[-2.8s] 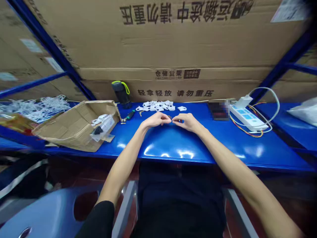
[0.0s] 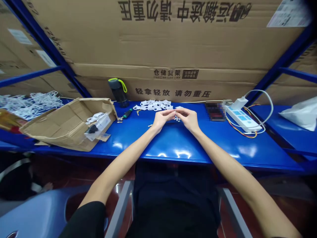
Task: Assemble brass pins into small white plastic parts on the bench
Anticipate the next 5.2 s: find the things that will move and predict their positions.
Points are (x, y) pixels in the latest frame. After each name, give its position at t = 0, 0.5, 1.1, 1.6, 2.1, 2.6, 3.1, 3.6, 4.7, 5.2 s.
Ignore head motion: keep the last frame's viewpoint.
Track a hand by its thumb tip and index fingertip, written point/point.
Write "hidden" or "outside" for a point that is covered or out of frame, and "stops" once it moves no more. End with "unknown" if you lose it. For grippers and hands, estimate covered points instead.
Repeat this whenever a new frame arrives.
left hand: (177, 113)/(176, 111) (176, 112)/(174, 111) (173, 111)/(172, 111) (166, 117)/(166, 118) (152, 126)/(152, 125) (180, 119)/(178, 121) (176, 121)/(176, 121) (177, 121)/(177, 116) (170, 117)/(170, 115) (167, 114)/(167, 114)
right hand: (175, 113)/(174, 112) (175, 112)/(173, 109) (177, 113)/(177, 111) (179, 118)/(178, 117) (180, 114)/(177, 112) (177, 116)/(174, 117) (177, 120)/(174, 120) (183, 112)/(182, 112) (187, 121)/(187, 120) (174, 122)/(171, 118)

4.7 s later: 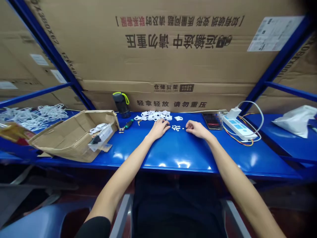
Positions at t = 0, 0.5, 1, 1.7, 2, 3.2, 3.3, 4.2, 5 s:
brass pin: hidden hidden hidden hidden (160, 130) (172, 130) stops
left hand: (170, 127)/(169, 125) (167, 124)/(167, 124) (165, 120)/(166, 120) (160, 129)/(158, 127) (161, 131)/(159, 129) (171, 129)/(172, 129) (172, 130)/(173, 130) (173, 132)/(172, 131) (169, 129)/(170, 129)
right hand: (186, 130)/(186, 129) (173, 131)/(170, 127) (178, 125)/(174, 124) (183, 129)/(185, 127) (183, 129)/(184, 128) (175, 131)/(174, 131) (175, 131)/(174, 131) (176, 131)/(174, 132) (182, 129)/(180, 128)

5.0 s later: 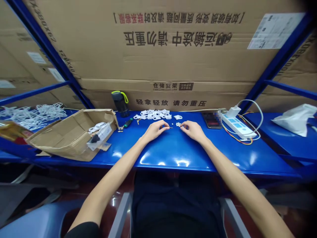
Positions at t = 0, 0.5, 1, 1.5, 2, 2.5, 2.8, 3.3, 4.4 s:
right hand: (182, 128)/(180, 127) (185, 129)/(184, 128) (183, 129)/(182, 128) (182, 131)/(181, 131) (181, 133)/(179, 131) (179, 132)/(178, 131) (178, 132)/(177, 133) (174, 129)/(176, 129) (174, 130)/(175, 128)

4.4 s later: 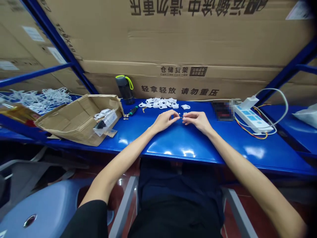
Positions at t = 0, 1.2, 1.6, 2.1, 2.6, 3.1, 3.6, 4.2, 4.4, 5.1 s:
brass pin: (180, 118) (180, 117) (180, 117) (180, 117) (179, 118) (179, 119) (179, 120) (178, 121) (178, 121) (175, 132)
small white plastic cap: (183, 118) (181, 118) (182, 118) (182, 118) (182, 119) (182, 119) (181, 121) (179, 121) (179, 121) (173, 132)
left hand: (179, 118)/(179, 118) (180, 117)/(179, 118) (179, 117)/(179, 117) (179, 117)/(178, 117) (179, 118)/(178, 119) (179, 119)/(179, 120) (180, 120)/(179, 121) (180, 121)/(178, 122) (179, 121)/(178, 121) (171, 112)/(170, 116)
right hand: (182, 120)/(183, 117) (182, 119)/(181, 117) (183, 118)/(183, 118) (182, 119)/(183, 119) (182, 120)/(182, 120) (181, 121)/(181, 121) (180, 121)/(180, 122) (180, 121)/(180, 123) (180, 121)/(180, 122) (175, 133)/(175, 133)

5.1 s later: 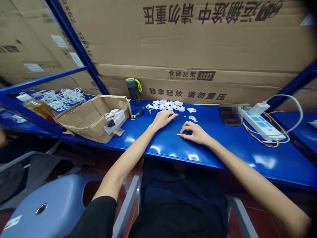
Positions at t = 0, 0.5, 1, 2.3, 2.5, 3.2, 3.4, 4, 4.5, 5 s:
brass pin: hidden hidden hidden hidden (175, 119) (178, 121) (182, 122) (183, 121) (184, 119) (183, 115)
left hand: (177, 114)/(175, 118) (172, 113)/(170, 116) (174, 118)/(172, 118) (172, 117)/(171, 118) (174, 118)/(173, 119) (177, 121)/(177, 122) (181, 121)/(181, 121) (184, 121)/(184, 117) (184, 118)/(183, 119) (181, 114)/(180, 115)
right hand: (180, 135)/(180, 135) (179, 135)/(180, 135) (179, 131)/(180, 131) (192, 121)/(189, 121) (191, 122)/(187, 122) (188, 123)/(185, 123) (185, 123)/(184, 122) (186, 120)/(186, 122) (187, 119)/(186, 121) (197, 115)/(196, 116)

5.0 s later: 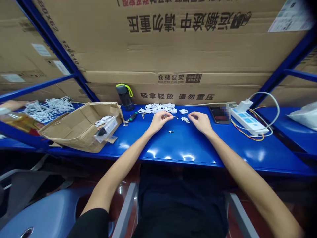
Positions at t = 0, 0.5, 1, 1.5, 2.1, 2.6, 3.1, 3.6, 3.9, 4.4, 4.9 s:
brass pin: (175, 117) (173, 116) (174, 117) (176, 119) (176, 121) stops
small white plastic cap: hidden hidden (188, 123) (183, 120) (180, 122) stops
left hand: (173, 117)/(172, 118) (172, 115)/(171, 116) (173, 117)/(172, 118) (175, 119)/(174, 119) (176, 121)/(175, 121) stops
right hand: (189, 116)/(187, 117) (189, 124)/(188, 122) (188, 123)/(189, 123) (183, 121)/(184, 120) (179, 123)/(180, 121) (178, 123)/(180, 123) (178, 124)/(180, 122) (178, 123)/(180, 123) (178, 125)/(177, 125) (179, 122)/(179, 122) (179, 123)/(179, 123)

